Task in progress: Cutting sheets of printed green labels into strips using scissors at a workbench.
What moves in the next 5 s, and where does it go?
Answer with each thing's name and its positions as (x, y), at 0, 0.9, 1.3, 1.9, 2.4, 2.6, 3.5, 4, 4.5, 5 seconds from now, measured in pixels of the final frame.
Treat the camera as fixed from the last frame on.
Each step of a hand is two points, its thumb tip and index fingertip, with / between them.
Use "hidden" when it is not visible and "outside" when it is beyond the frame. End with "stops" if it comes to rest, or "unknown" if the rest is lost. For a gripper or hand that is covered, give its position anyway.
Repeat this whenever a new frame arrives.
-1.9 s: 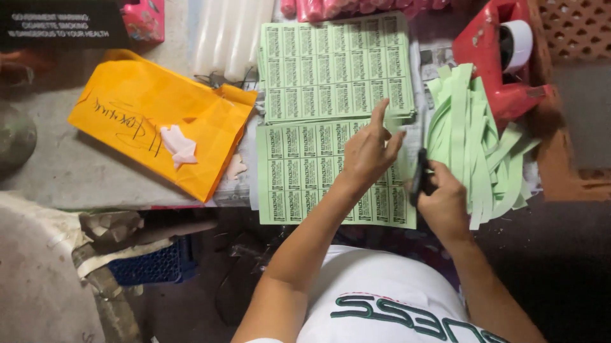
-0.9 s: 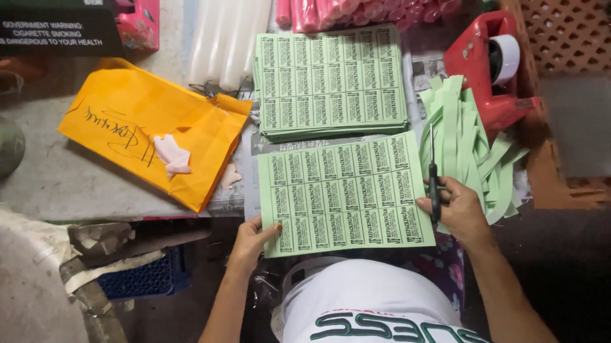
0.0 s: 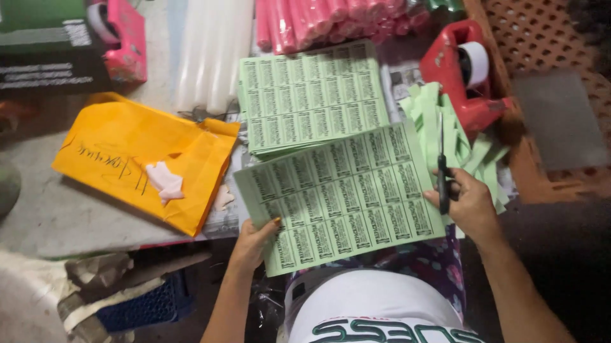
black-handled scissors: (442, 166) (451, 210) (452, 208) (454, 207) (450, 206) (455, 201) (458, 206) (459, 191) (456, 178) (447, 154)
green printed label sheet: (341, 198) (331, 130) (332, 131) (339, 137) (341, 138) (344, 146) (352, 159) (361, 167) (360, 170) (353, 169)
left hand: (282, 217)/(282, 211) (267, 166)/(266, 159) (269, 165)/(269, 159) (276, 163)/(275, 154) (278, 164)/(277, 154) (282, 171)/(280, 160) (289, 175)/(289, 166) (295, 182)/(296, 169) (298, 181)/(301, 168) (296, 176)/(297, 167)
right hand: (425, 195)/(433, 171) (443, 242)/(441, 221) (447, 240)/(443, 220) (445, 239)/(440, 223) (441, 237)/(439, 221) (443, 230)/(439, 216) (444, 226)/(442, 223) (459, 201)/(441, 208) (448, 196)/(446, 193) (439, 164)/(441, 166)

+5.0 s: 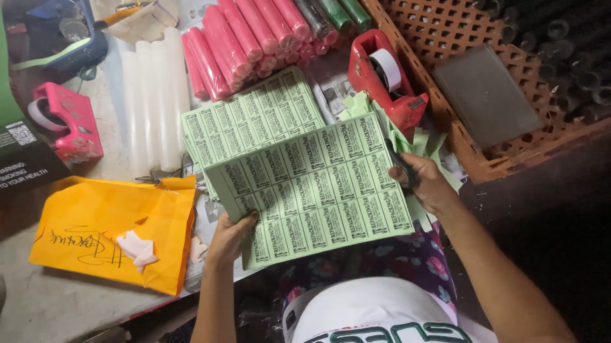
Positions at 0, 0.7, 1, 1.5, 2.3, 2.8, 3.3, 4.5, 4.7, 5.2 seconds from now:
black-handled scissors: (393, 154) (314, 132) (344, 92) (326, 156) (382, 218) (389, 208) (388, 203) (402, 200) (402, 203) (406, 192)
green printed label sheet: (311, 191) (290, 206) (269, 144) (278, 186) (248, 194) (266, 164) (269, 164) (292, 174) (293, 177) (306, 182)
left hand: (258, 212)/(257, 203) (231, 203)/(229, 209) (123, 229)/(165, 204) (277, 232)/(277, 229) (216, 236)/(211, 235) (223, 203)/(217, 203) (223, 209)/(220, 205) (241, 204)/(236, 197) (242, 205)/(237, 197) (252, 208)/(251, 202)
right hand: (388, 165)/(391, 166) (316, 172)/(304, 138) (324, 122)/(338, 114) (300, 169)/(313, 161) (390, 246)/(381, 224) (398, 237)/(387, 231) (396, 235)/(388, 228) (399, 224)/(394, 220) (398, 225)/(392, 221) (404, 210)/(399, 208)

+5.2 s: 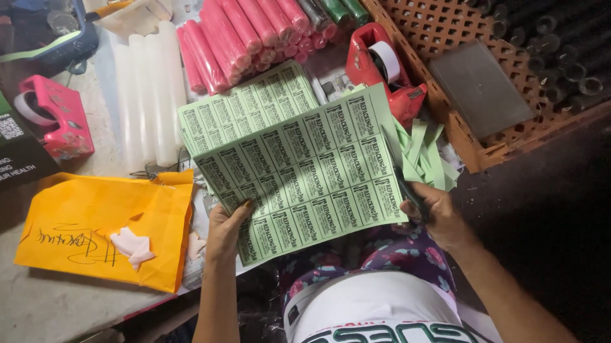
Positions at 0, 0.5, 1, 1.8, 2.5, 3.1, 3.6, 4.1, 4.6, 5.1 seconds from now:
black-handled scissors: (402, 183) (401, 168) (394, 149) (394, 119) (299, 145) (335, 162) (350, 223) (319, 206) (316, 205) (311, 201)
green printed label sheet: (304, 175) (308, 182) (308, 180) (288, 168) (257, 194) (256, 192) (217, 136) (233, 138) (233, 139) (238, 146)
left hand: (250, 202)/(248, 196) (253, 207)/(252, 204) (252, 205)/(252, 200) (240, 194)/(239, 194) (155, 267)/(205, 217) (234, 225)/(235, 223) (208, 184)/(207, 180) (219, 182)/(218, 180) (220, 184)/(220, 185) (223, 189)/(223, 189)
right hand: (400, 201)/(396, 199) (401, 188)/(397, 182) (392, 163)/(392, 165) (385, 140)/(385, 137) (286, 175)/(294, 161) (335, 189)/(335, 161) (361, 250)/(349, 226) (333, 233)/(322, 216) (329, 231)/(320, 215) (322, 223)/(315, 214)

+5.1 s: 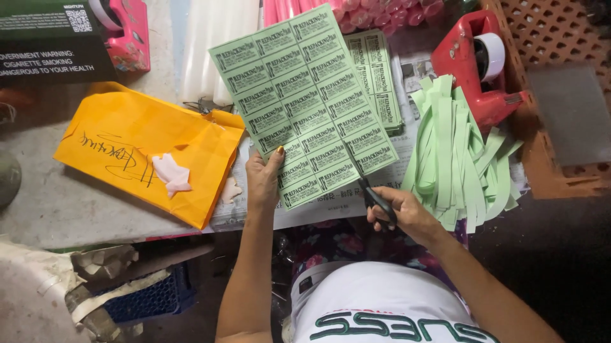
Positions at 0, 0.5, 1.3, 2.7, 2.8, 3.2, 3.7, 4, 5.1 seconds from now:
black-handled scissors: (365, 183) (361, 176) (360, 174) (351, 151) (351, 146) (348, 143) (346, 132) (347, 125) (344, 114)
green printed label sheet: (305, 107) (306, 108) (303, 112) (304, 135) (307, 140) (310, 142) (312, 145) (313, 147) (321, 164)
left hand: (277, 146)/(276, 146) (278, 144)/(278, 144) (279, 148)/(279, 148) (292, 162)/(293, 163) (294, 164)/(294, 164) (295, 163)/(295, 164) (298, 163)/(298, 164) (300, 167)/(301, 167) (309, 181)/(308, 181)
right hand: (373, 208)/(363, 196) (362, 198)/(356, 191) (358, 190)/(356, 191) (348, 163)/(356, 175) (347, 155)/(354, 170) (349, 157)/(353, 165) (346, 145)/(350, 154) (347, 132)/(349, 146) (342, 120)/(346, 137)

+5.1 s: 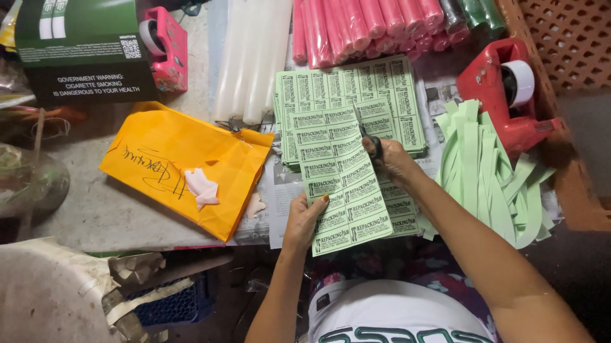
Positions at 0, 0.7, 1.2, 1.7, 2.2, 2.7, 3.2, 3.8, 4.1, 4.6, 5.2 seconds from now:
black-handled scissors: (365, 133) (416, 148) (458, 222) (433, 214) (409, 207) (449, 224) (454, 246) (424, 234) (405, 229) (425, 230) (421, 233)
green printed label sheet: (341, 181) (331, 140) (340, 97) stops
single-column green label strip: (394, 186) (394, 186) (394, 186) (394, 186) (379, 184) (349, 154) (345, 88) (342, 94) stops
left hand: (329, 197)/(328, 197) (295, 160)/(299, 153) (312, 77)/(322, 75) (348, 172)/(345, 160) (368, 177)/(364, 172) (324, 156)/(331, 151) (322, 82)/(337, 74) (306, 172)/(304, 159) (255, 201)/(255, 191) (226, 180)/(223, 178) (260, 175)/(255, 177)
right hand: (363, 139)/(366, 156) (408, 161)/(408, 167) (452, 247)/(443, 232) (424, 232)/(426, 226) (404, 222)/(406, 225) (445, 247)/(443, 238) (451, 271)/(448, 253) (425, 263)/(421, 241) (408, 260)/(402, 235) (427, 261)/(422, 239) (425, 266)/(419, 239)

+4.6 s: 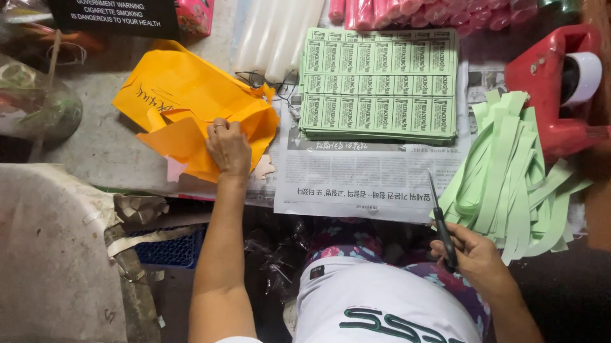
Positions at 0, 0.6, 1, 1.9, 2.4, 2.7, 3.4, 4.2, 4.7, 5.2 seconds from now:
black-handled scissors: (439, 215) (434, 218) (435, 218) (434, 216) (432, 217) (431, 217) (419, 180) (467, 187) (466, 195) (501, 191)
yellow paper envelope: (196, 111) (200, 114) (197, 112) (195, 109) (194, 111) (193, 111) (215, 118) stops
green printed label sheet: hidden hidden hidden hidden hidden (238, 125) (333, 169) (372, 189) (375, 204) (368, 176)
left hand: (242, 132)/(239, 129) (277, 133)/(271, 135) (256, 121)/(247, 99) (248, 119)/(242, 120) (244, 120)/(240, 121) (229, 107)/(230, 98) (384, 149)/(381, 151) (282, 213)/(276, 230) (304, 234)/(306, 230) (296, 220)/(297, 213)
right hand: (435, 246)/(434, 224) (432, 250)/(431, 224) (431, 250)/(430, 225) (430, 248)/(430, 224) (429, 250)/(430, 225) (429, 250)/(429, 226) (395, 208)/(417, 182) (449, 214)/(461, 194) (453, 223)/(460, 201) (472, 213)/(499, 187)

